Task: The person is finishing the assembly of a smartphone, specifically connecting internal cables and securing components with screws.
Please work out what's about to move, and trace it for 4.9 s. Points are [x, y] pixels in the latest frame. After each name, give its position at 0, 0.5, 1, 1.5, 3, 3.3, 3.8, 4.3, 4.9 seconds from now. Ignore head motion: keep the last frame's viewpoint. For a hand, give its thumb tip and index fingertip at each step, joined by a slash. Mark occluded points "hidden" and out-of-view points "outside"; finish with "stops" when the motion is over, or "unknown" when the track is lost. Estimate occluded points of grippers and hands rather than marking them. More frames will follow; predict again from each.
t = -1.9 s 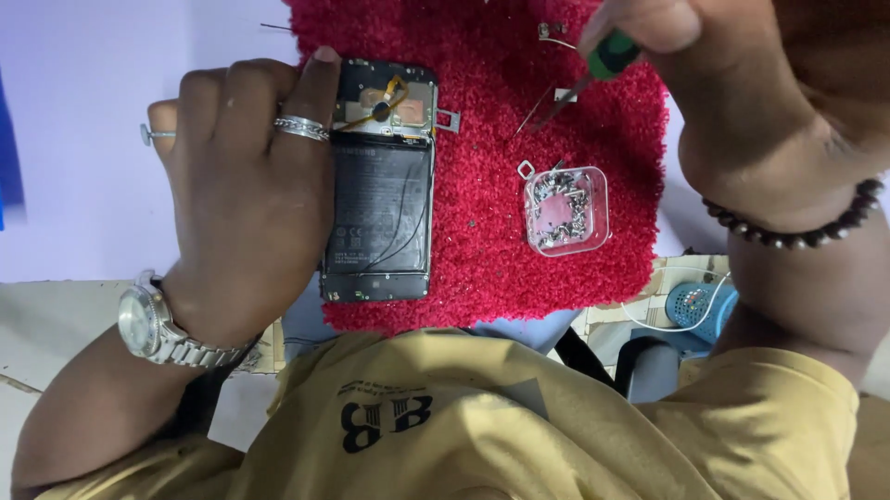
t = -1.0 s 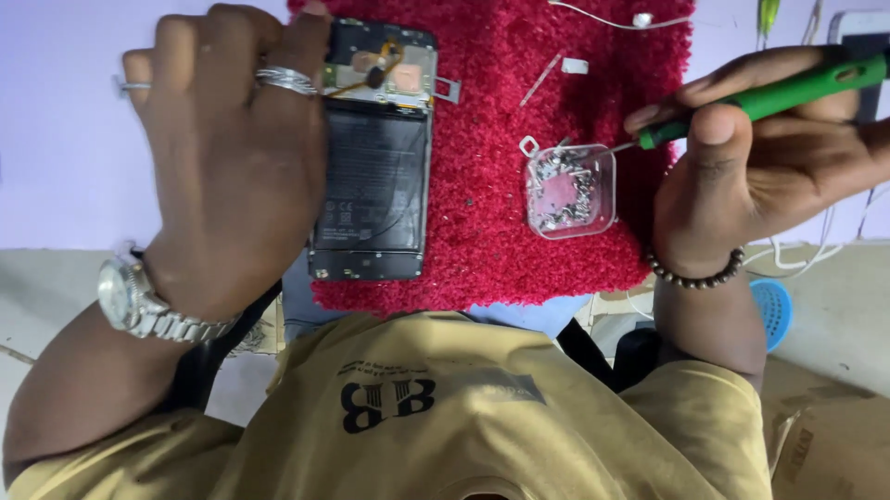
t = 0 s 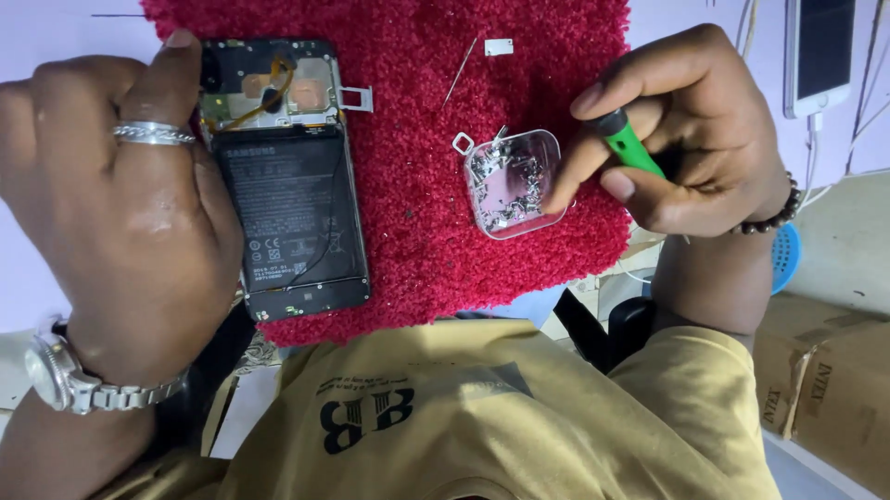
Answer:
green and black screwdriver: [633, 153] [601, 165] [619, 163] [593, 160] [674, 73] [660, 86] [656, 85] [702, 60] outside
left hand: [162, 132]/[187, 41] [154, 122]/[179, 47] [162, 126]/[190, 113] [156, 132]/[192, 84] [159, 135]/[186, 43] [154, 141]/[181, 43] [152, 143]/[185, 48] [207, 105]/[184, 31] [181, 103]/[198, 80]
right hand: [608, 169]/[587, 108] [574, 185]/[559, 145] [588, 184]/[573, 135] [564, 169]/[559, 139] [620, 92]/outside [603, 100]/outside [601, 102]/outside [691, 81]/[663, 39] outside

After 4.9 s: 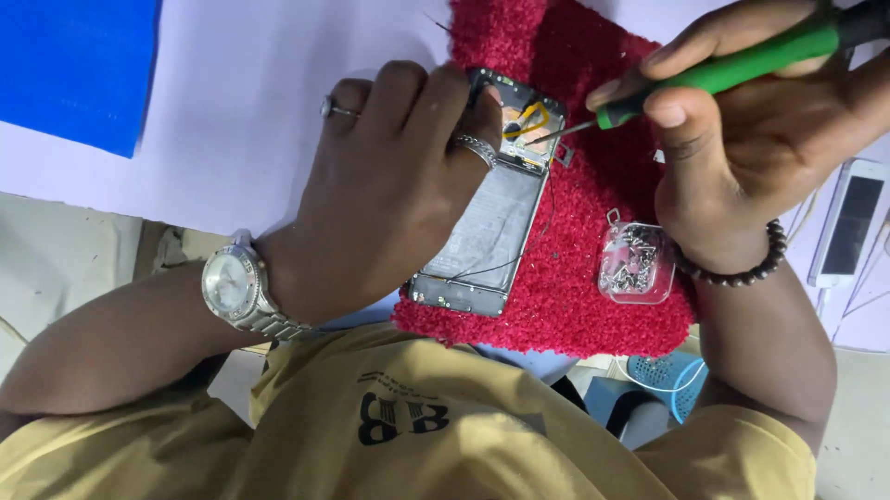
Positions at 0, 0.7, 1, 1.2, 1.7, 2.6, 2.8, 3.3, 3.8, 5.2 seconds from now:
green and black screwdriver: [723, 74] [689, 83] [688, 85] [684, 96] [625, 108] [604, 131] [611, 109] [590, 145] [622, 109] [640, 47]
left hand: [445, 114]/[473, 105] [453, 107]/[478, 101] [461, 103]/[470, 106] [446, 109]/[476, 104] [447, 121]/[488, 97] [469, 118]/[480, 105] [463, 120]/[477, 105] [445, 132]/[482, 99] [459, 124]/[477, 103] [447, 131]/[478, 94]
right hand: [671, 86]/[835, 15] [641, 95]/[805, 18] [633, 92]/[804, 6] [614, 117]/[805, 7] [619, 152]/[702, 61] [568, 157]/[578, 92] [592, 141]/[648, 20] [574, 177]/[608, 96] [548, 138]/[653, 72] [622, 70]/[685, 89]

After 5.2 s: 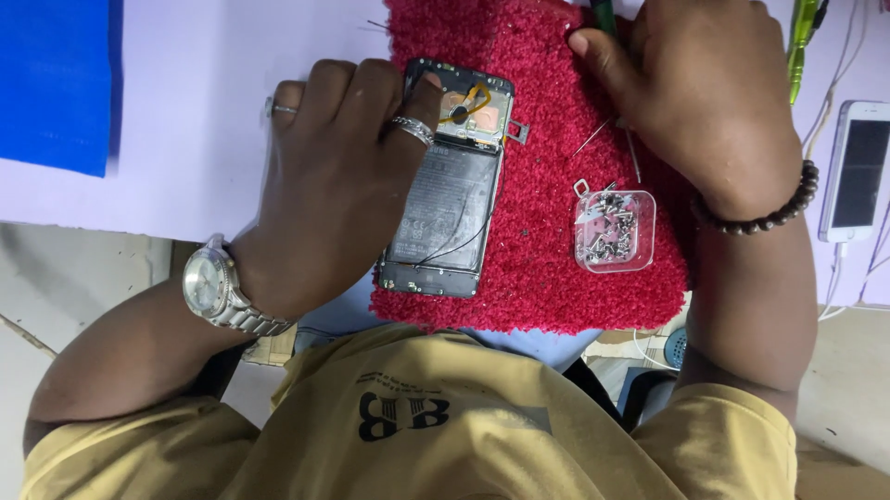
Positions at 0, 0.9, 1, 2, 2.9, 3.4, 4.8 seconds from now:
opened Samsung smartphone: [448, 181] [453, 175] [454, 175] [454, 174] [435, 191] [397, 236] [476, 332]
green and black screwdriver: [605, 19] [594, 47] stops
SIM card tray: [517, 132] [514, 134] [520, 127] [551, 97] [560, 61] stops
left hand: [404, 123]/[426, 83] [399, 122]/[433, 78] [400, 121]/[435, 78] [397, 121]/[433, 80] [404, 126]/[387, 60] [406, 257]/[338, 118] [492, 375]/[459, 253]
right hand: [583, 43]/[650, 53] [510, 156]/[526, 143] [526, 134]/[532, 130] [558, 94]/[568, 103] [423, 315]/[493, 215] [425, 311]/[607, 306] [562, 317]/[553, 311]

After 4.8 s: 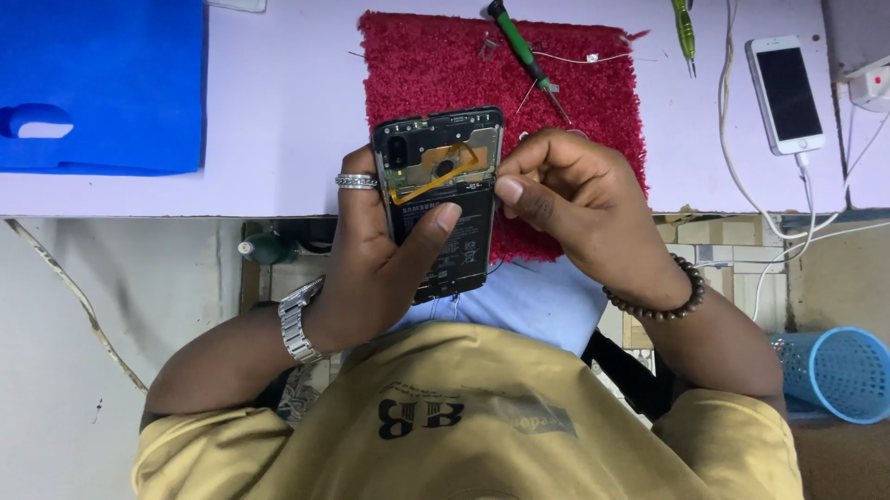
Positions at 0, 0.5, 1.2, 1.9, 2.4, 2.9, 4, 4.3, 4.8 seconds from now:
opened Samsung smartphone: [442, 203] [427, 192] [377, 160] [400, 164] [469, 204] stops
left hand: [448, 212]/[417, 146] [430, 191]/[396, 131] [385, 165]/[345, 104] [407, 169]/[376, 115] [473, 220]/[451, 172] [478, 224]/[449, 172] [479, 222]/[457, 168] [480, 229]/[457, 175] [479, 223]/[463, 170]
right hand: [503, 185]/[501, 190] [481, 212]/[483, 180] [451, 235]/[467, 182] [535, 180]/[525, 140] [516, 173]/[528, 158] [515, 177]/[522, 179] [492, 182]/[510, 182] [491, 191]/[511, 188] [490, 188]/[506, 190]

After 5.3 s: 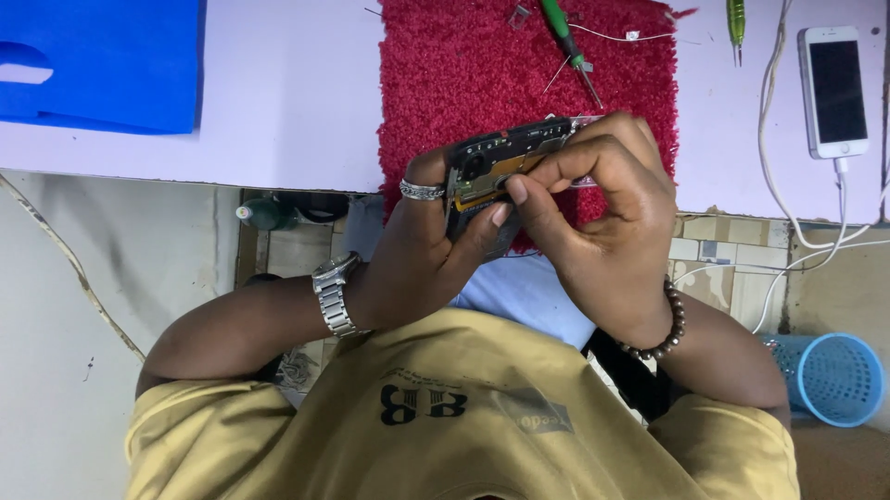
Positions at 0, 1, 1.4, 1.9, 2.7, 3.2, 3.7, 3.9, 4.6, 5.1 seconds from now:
opened Samsung smartphone: [496, 189] [487, 183] [486, 189] [483, 186] [481, 178] [485, 187] [454, 150] [426, 108] [645, 17] hidden
left hand: [498, 211]/[485, 157] [490, 202]/[473, 135] [473, 182]/[472, 136] [471, 173]/[470, 140] [454, 156]/[462, 134] [466, 180]/[471, 142] [450, 140]/[442, 88] [411, 122]/[374, 56] [515, 208]/[511, 164] [511, 207]/[507, 166]
right hand: [513, 173]/[534, 186] [556, 161]/[596, 95] [523, 166]/[544, 134] [516, 157]/[537, 135] [510, 149]/[526, 141] [499, 159]/[516, 166] [539, 144]/[561, 77] [489, 213]/[477, 154] [698, 9]/outside [705, 3]/[650, 17]

